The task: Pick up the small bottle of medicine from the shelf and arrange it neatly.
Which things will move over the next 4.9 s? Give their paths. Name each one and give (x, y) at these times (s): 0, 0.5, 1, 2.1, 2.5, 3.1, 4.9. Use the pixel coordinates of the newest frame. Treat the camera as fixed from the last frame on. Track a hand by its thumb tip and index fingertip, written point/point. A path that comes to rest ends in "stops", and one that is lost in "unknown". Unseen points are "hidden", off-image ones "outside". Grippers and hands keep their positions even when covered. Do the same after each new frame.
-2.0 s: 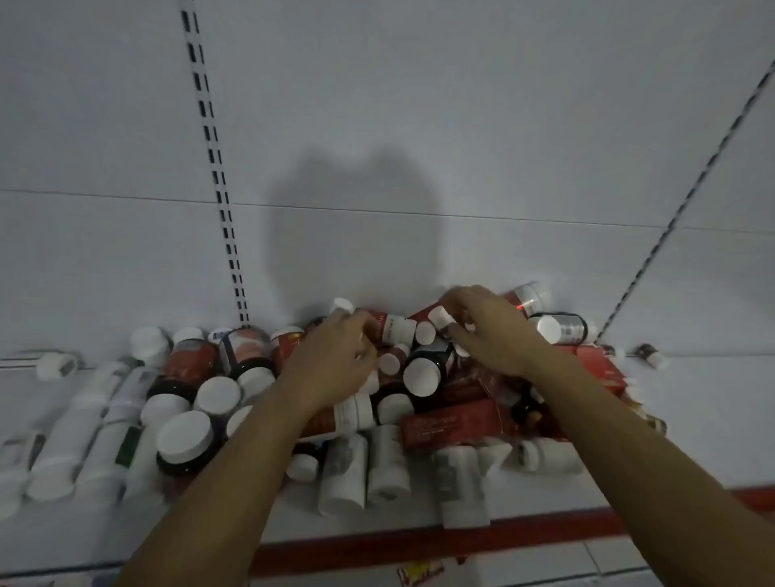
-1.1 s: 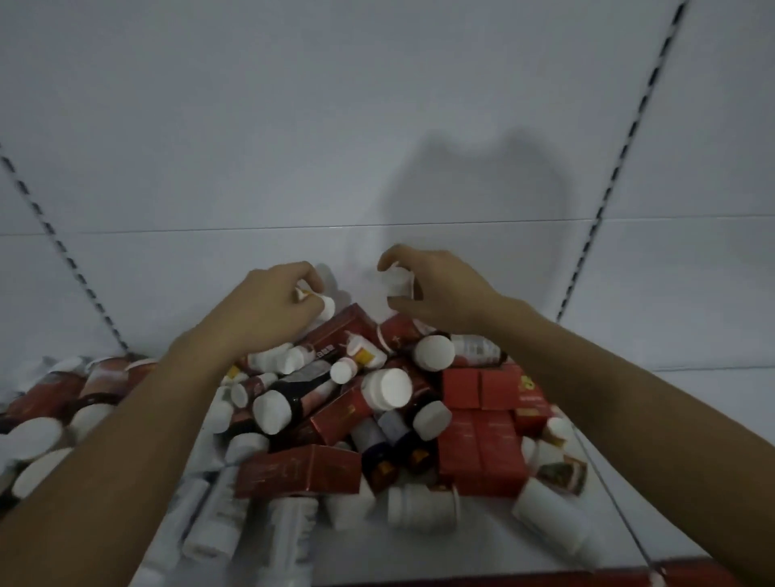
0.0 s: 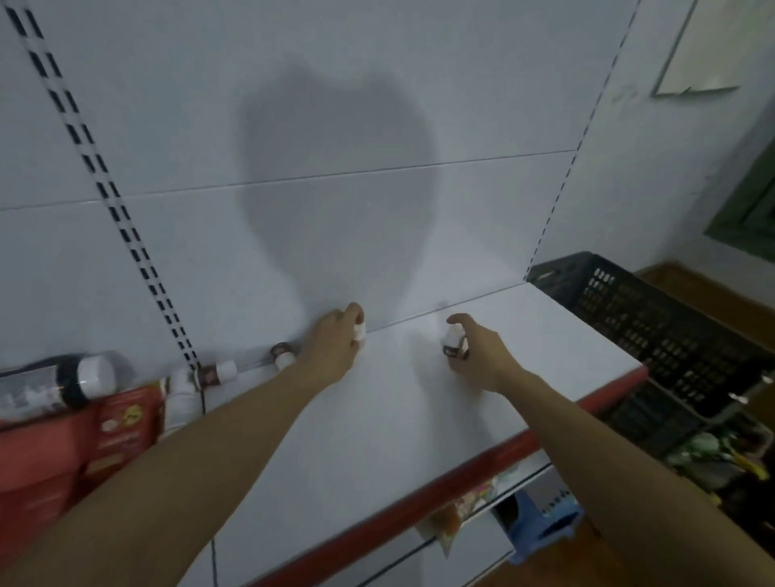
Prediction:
small white-capped medicine bottle: (357, 330) hidden hidden hidden hidden hidden (425, 342)
small white-capped medicine bottle: hidden hidden hidden outside outside (376, 325) (356, 332)
small white-capped medicine bottle: hidden hidden hidden outside outside (460, 300) (449, 338)
small brown-label medicine bottle: (283, 356) (283, 356) (283, 356) (283, 356) (283, 356) (283, 356) (405, 293)
small brown-label medicine bottle: (218, 374) (218, 374) (218, 374) (218, 374) (218, 374) hidden (288, 367)
left hand: (352, 343)/(356, 326) (193, 332)/(200, 297) outside outside outside (372, 346)/(383, 324) (293, 366)/(278, 360)
right hand: (453, 360)/(451, 327) (333, 332)/(320, 305) outside outside outside (455, 315)/(456, 299) (402, 297)/(408, 283)

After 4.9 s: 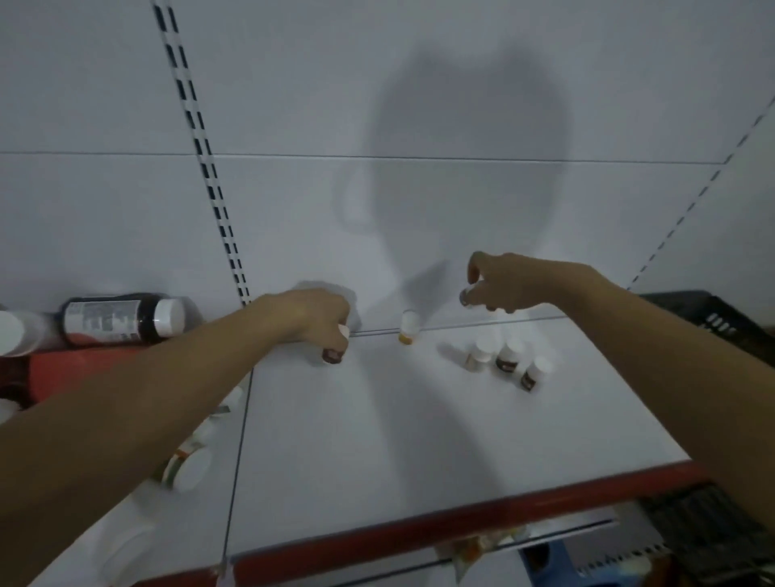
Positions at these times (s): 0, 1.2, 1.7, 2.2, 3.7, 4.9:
small white medicine bottle: hidden hidden outside outside (55, 265) (398, 344)
small white-capped medicine bottle: hidden hidden outside outside (262, 257) hidden
right hand: (465, 301)/(475, 286) (151, 320)/(145, 303) outside outside (250, 272)/(271, 248) (425, 312)/(426, 297)

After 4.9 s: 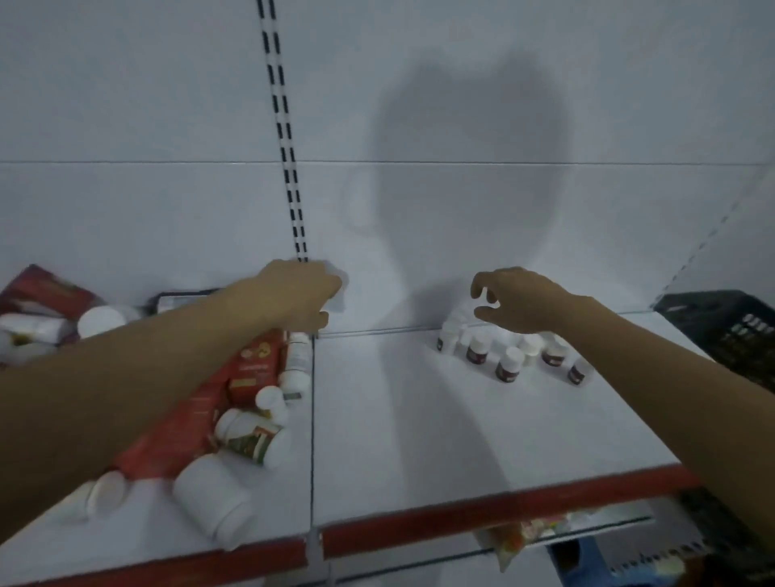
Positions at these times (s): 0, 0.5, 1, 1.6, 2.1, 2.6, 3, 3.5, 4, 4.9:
small yellow-label bottle: (271, 403) (271, 403) (267, 401) (381, 375) (458, 354) hidden hidden hidden hidden hidden
white bottle with green and orange label: (252, 437) (252, 437) (252, 437) (266, 429) (346, 394) (330, 362) (330, 362) (330, 362) (330, 362) hidden
white bottle with red label: (103, 323) (103, 323) (103, 323) (103, 323) (103, 323) (103, 323) (103, 323) (120, 327) (33, 295) outside
dark bottle with pink and white label: (188, 301) (188, 301) (188, 301) (188, 301) (188, 301) (188, 301) (188, 301) (198, 316) (145, 281) outside
left hand: (329, 311)/(331, 291) outside (157, 420)/(173, 397) (254, 432)/(273, 401) (360, 400)/(365, 367) (284, 356)/(284, 325) (123, 391)/(122, 358) (116, 349)/(123, 303) (21, 305)/(5, 265) outside
right hand: (475, 307)/(474, 293) (202, 336)/(194, 325) (248, 386)/(240, 390) (354, 377)/(378, 373) (449, 375)/(448, 349) (415, 360)/(408, 344) (260, 349)/(239, 316) (246, 333)/(218, 293) (141, 272)/(149, 239) outside

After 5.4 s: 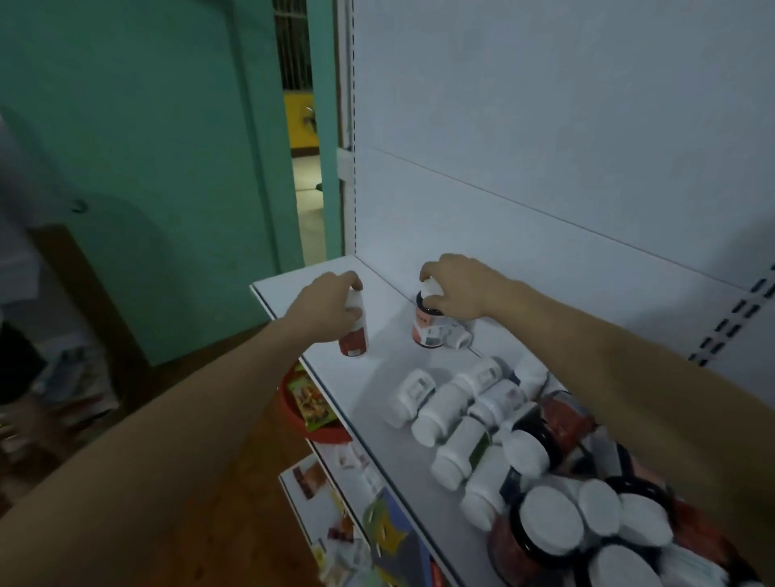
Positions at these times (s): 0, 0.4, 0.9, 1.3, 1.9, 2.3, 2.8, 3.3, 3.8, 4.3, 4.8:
white bottle with red label: (352, 324) (376, 294) (375, 281) stops
dark bottle with pink and white label: (431, 315) (409, 309) (414, 299) stops
white bottle with pale label: (409, 397) (409, 397) (409, 397) (409, 397) (391, 347) (390, 335) (413, 336) (452, 336) stops
white bottle with orange label and cap sticker: (454, 335) (454, 335) (454, 335) (454, 335) (451, 331) (469, 340) (477, 333) stops
dark bottle with red Fe label: (551, 433) (551, 433) (551, 433) (551, 433) (551, 433) (551, 433) (551, 433) (551, 433) (539, 442) (438, 291) (338, 282)
dark bottle with red label: (535, 536) (535, 536) (535, 536) (535, 536) (535, 536) (535, 536) (535, 536) (535, 536) (528, 536) (511, 394) (390, 322)
left hand: (356, 306)/(358, 286) (368, 294)/(380, 274) (385, 295)/(393, 288) (420, 377)/(435, 364) (388, 330)/(404, 336) (381, 312)/(398, 325) (409, 326)/(412, 319) (449, 325)/(460, 300) (516, 433)/(574, 455) (444, 298)/(452, 267) (348, 301)/(343, 265)
right hand: (426, 300)/(425, 279) (405, 307)/(409, 278) (442, 310)/(463, 296) (456, 376)/(464, 365) (445, 337)/(457, 320) (456, 331)/(474, 316) (443, 376)/(465, 368) (503, 365)/(521, 360) (490, 506)/(545, 469) (501, 340)/(523, 341) (374, 305)/(389, 287)

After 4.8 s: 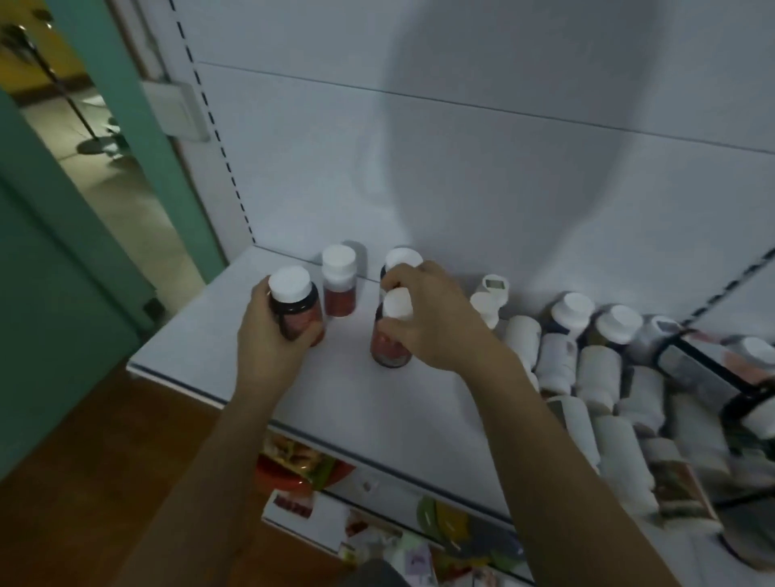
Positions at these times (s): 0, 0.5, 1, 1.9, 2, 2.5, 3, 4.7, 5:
dark bottle with red Fe label: (295, 306) (320, 303) stops
dark bottle with pink and white label: (721, 381) (725, 383) (729, 386) (711, 339) (704, 329) (526, 251) (334, 330) hidden hidden
dark bottle with red label: outside outside outside outside outside (731, 305) (449, 324) hidden hidden
left hand: (322, 326)/(286, 278) (398, 245)/(395, 215) (696, 395)/outside (772, 342)/(745, 304) (770, 327)/(739, 292) (592, 246)/(553, 202) (368, 332)/(349, 293) outside outside
right hand: (380, 322)/(384, 286) (608, 335)/(622, 307) outside outside outside (769, 280)/outside (445, 304)/(441, 271) outside outside

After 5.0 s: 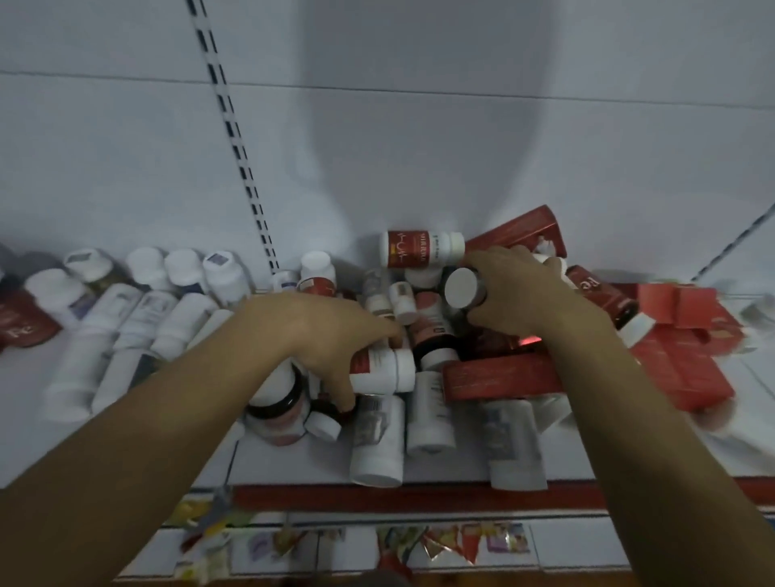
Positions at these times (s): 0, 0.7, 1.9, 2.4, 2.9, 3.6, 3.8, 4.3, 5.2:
white bottle with red label: (373, 370) (75, 220) outside outside outside outside outside outside hidden
dark bottle with pink and white label: (470, 290) (296, 222) outside outside outside outside outside outside hidden
dark bottle with pink and white label: (279, 405) (279, 405) (279, 405) (279, 405) (269, 386) outside outside outside hidden
white bottle with red label: (326, 313) (326, 313) (326, 313) (326, 313) (321, 302) outside outside outside hidden
left hand: (356, 399)/(383, 357) (97, 248)/(43, 154) (4, 274)/(14, 201) (259, 302)/(279, 274) (271, 385)/(284, 344) outside outside outside (326, 283)/(341, 235)
right hand: (468, 312)/(466, 275) (253, 215)/(266, 182) (203, 258)/(208, 215) (350, 330)/(356, 294) (315, 337)/(324, 299) outside outside outside (538, 290)/(565, 244)

